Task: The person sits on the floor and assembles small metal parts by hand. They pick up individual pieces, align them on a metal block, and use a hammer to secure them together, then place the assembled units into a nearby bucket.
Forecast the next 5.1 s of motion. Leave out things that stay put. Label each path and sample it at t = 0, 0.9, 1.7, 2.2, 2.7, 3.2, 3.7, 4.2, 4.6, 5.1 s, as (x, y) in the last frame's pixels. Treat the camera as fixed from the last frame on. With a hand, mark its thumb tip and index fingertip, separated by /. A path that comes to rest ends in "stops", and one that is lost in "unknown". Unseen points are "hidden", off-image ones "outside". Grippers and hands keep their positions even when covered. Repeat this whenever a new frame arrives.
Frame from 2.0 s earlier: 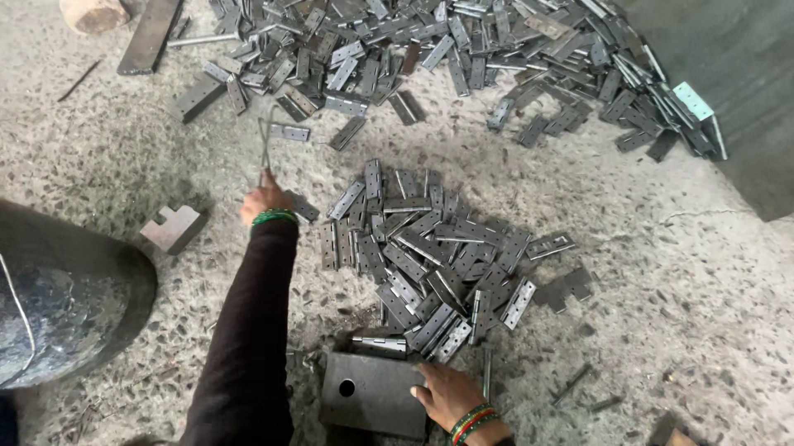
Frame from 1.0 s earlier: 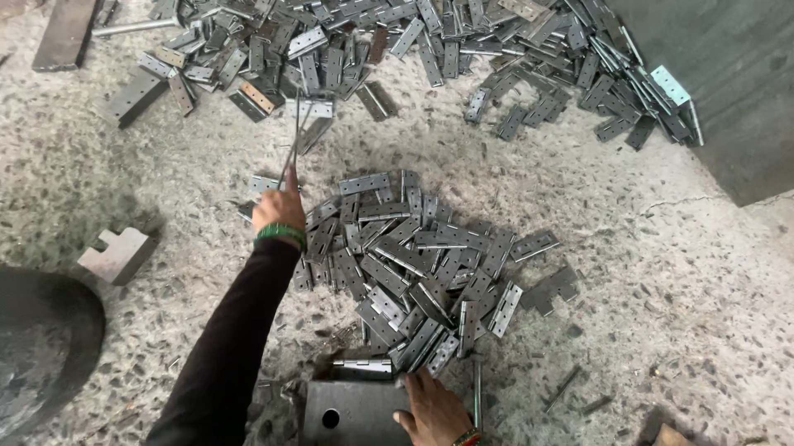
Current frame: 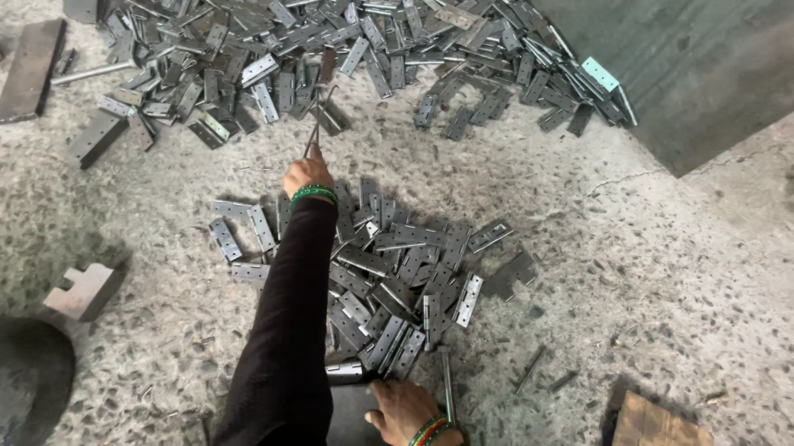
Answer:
bent wire hook: (316, 124) (309, 271) (212, 227) (233, 374) (214, 344) (184, 326) (143, 339) (153, 365) stops
left hand: (317, 165)/(312, 139) (301, 332)/(304, 288) (212, 292)/(198, 259) outside/(212, 437) outside/(171, 438) outside (212, 417)/(147, 417) (218, 418)/(189, 401) outside (268, 439)/(265, 414)
right hand: (371, 415)/(380, 389) (369, 413)/(375, 385) (381, 409)/(387, 378) (377, 407)/(382, 375) (399, 412)/(402, 378) (390, 434)/(389, 405) (291, 406)/(270, 378) (243, 367)/(220, 363) (315, 437)/(281, 414) (358, 411)/(357, 393)

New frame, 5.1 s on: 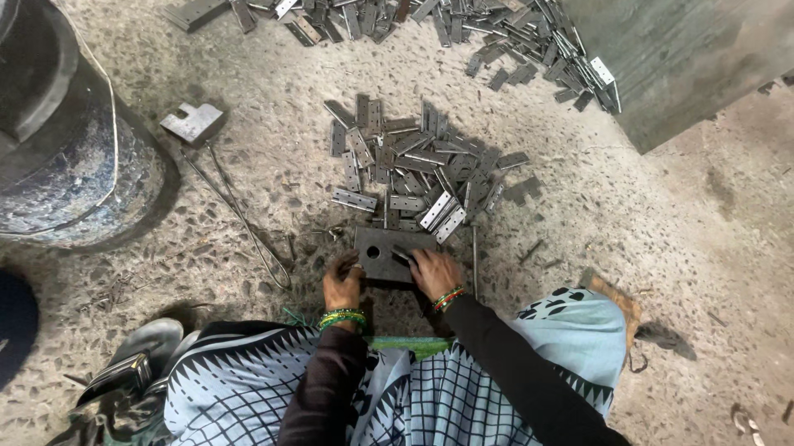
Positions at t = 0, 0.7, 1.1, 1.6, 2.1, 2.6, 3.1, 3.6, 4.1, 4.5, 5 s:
large bunch of steel hinges: hidden (421, 241) (402, 257) (371, 267) (369, 269) (363, 273) (360, 268) (366, 269) (353, 255) (365, 266) (364, 265)
steel hinge: hidden hidden hidden (486, 189) (471, 170) (406, 250) hidden hidden hidden hidden hidden
steel hinge: (450, 224) (450, 224) (450, 224) (450, 224) (450, 224) (450, 224) (444, 211) (425, 214) hidden hidden hidden
steel hinge: hidden hidden hidden hidden hidden hidden hidden hidden (463, 222) (453, 208) (422, 237)
left hand: (359, 269)/(356, 253) (369, 268)/(368, 257) (368, 265)/(365, 262) (366, 250)/(379, 245) (354, 249)/(369, 247) (351, 248)/(368, 249) (353, 252)/(367, 248) (349, 239)/(374, 244) (359, 255)/(356, 249) (365, 252)/(367, 249) (374, 253)/(375, 253)
right hand: (415, 270)/(417, 258) (427, 251)/(433, 244) (414, 261)/(417, 265) (471, 193)/(487, 198) (472, 172)/(480, 160) (415, 266)/(413, 249) (425, 215)/(433, 207) (419, 224)/(426, 217) (467, 237)/(460, 219) (451, 223)/(452, 216) (427, 241)/(433, 251)

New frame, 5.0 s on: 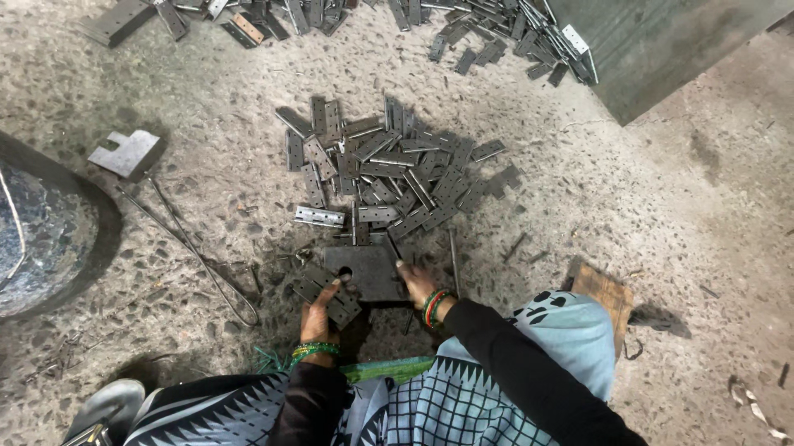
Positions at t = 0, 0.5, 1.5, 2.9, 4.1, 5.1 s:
large bunch of steel hinges: (330, 295) (335, 291) (316, 283) (302, 299) (302, 299) (320, 286)
steel hinge: (395, 250) (364, 280) hidden hidden hidden hidden
steel hinge: (320, 217) (320, 217) (320, 217) (320, 217) (379, 270) hidden
left hand: (339, 282)/(342, 278) (348, 283)/(341, 279) (304, 272)/(316, 264) (305, 280)/(308, 276) (303, 279)/(301, 275) (333, 276)/(328, 271)
right hand: (400, 256)/(408, 262) (374, 283)/(397, 296) (387, 226)/(392, 219) (376, 267)/(384, 253) (398, 277)/(384, 248) (346, 292)/(358, 269)

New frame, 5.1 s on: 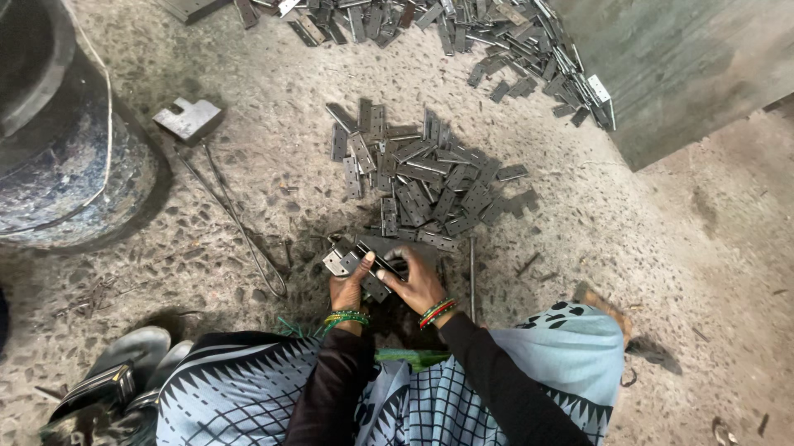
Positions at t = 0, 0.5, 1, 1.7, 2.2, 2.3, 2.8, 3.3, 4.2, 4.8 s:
large bunch of steel hinges: (356, 266) (366, 269) (361, 259) (343, 260) (341, 262) (341, 260) (335, 261) (336, 260) (351, 263) (351, 254)
steel hinge: hidden hidden hidden (406, 206) (351, 242) (306, 224) stops
steel hinge: hidden hidden hidden hidden hidden hidden (393, 203) (400, 246) (376, 253) (364, 235)
left hand: (370, 259)/(362, 256) (370, 263)/(365, 256) (349, 252)/(352, 249) (347, 250)/(337, 248) (342, 254)/(334, 248) (342, 253)/(336, 245) (340, 251)/(333, 247) (341, 253)/(332, 248) (363, 255)/(358, 248) (349, 257)/(349, 243)
right hand: (381, 274)/(394, 255) (400, 258)/(399, 257) (387, 251)/(388, 245) (410, 211)/(426, 202) (381, 221)/(394, 208) (385, 220)/(400, 204) (395, 205)/(403, 201) (407, 270)/(403, 251) (380, 258)/(386, 249) (377, 250)/(379, 245)

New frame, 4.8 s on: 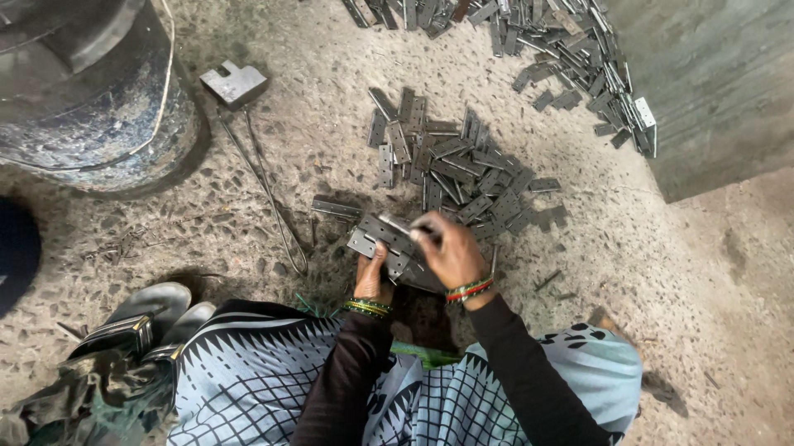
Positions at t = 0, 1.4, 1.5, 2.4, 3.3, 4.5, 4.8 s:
thin metal hammer: (494, 263) (494, 263) (494, 263) (480, 280) (428, 266) (498, 299) (505, 292)
large bunch of steel hinges: (381, 244) (411, 257) (424, 254) (427, 258) (428, 265) outside hidden
left hand: (380, 247)/(379, 232) (421, 262)/(413, 242) (434, 270)/(420, 238) (439, 276)/(430, 241) (441, 282)/(431, 245) outside (341, 177)/(327, 147)
right hand: (410, 244)/(413, 239) (438, 264)/(443, 242) (446, 269)/(450, 244) (476, 269)/(484, 276) (443, 291)/(447, 299) (494, 290)/(507, 290) (482, 271)/(496, 262)

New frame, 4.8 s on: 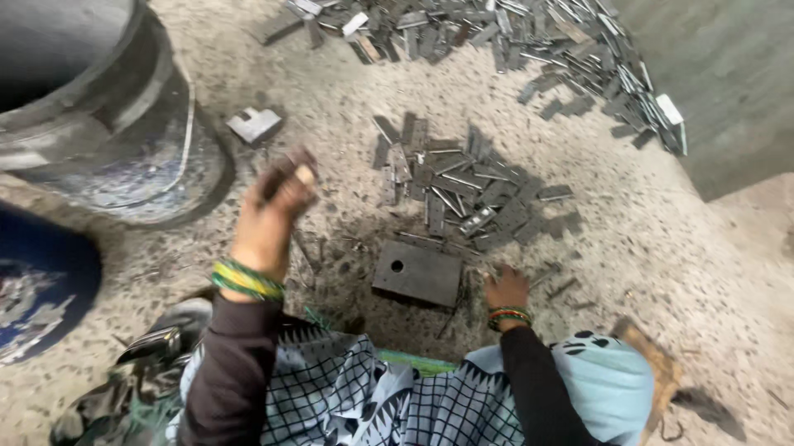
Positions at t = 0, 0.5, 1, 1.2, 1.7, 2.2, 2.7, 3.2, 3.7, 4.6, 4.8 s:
thin metal hammer: (512, 292) (522, 279) (522, 279) (522, 279) (522, 279) (522, 279) (522, 279) (522, 279) (522, 279) hidden hidden
small bunch of steel hinges: hidden (413, 233) (432, 216) (440, 246) (419, 259) (420, 260) (384, 264) (381, 262) (388, 272) (388, 250) (386, 246)
steel hinge: hidden hidden hidden (464, 249) (464, 249) (464, 249) (455, 250) (466, 238) (411, 269) hidden hidden
steel hinge: hidden hidden hidden hidden (475, 210) (475, 210) (475, 210) (475, 210) (475, 210) (457, 183) (455, 183)
left hand: (303, 189)/(298, 166) (390, 261)/(391, 257) (392, 263)/(395, 259) (398, 261)/(401, 259) (410, 266)/(406, 267) (407, 259)/(410, 257) (378, 252)/(393, 250) (379, 247)/(391, 250) (401, 268)/(396, 268) (393, 250)/(396, 244) (392, 245)/(395, 241)
right hand: (487, 272)/(502, 263) (426, 241)/(430, 229) (444, 228)/(446, 226) (446, 262)/(456, 259) (425, 272)/(429, 272) (437, 263)/(431, 273) (467, 268)/(477, 244) (460, 254)/(470, 244) (418, 281)/(433, 299) (455, 195)/(455, 184) (463, 200)/(467, 189)

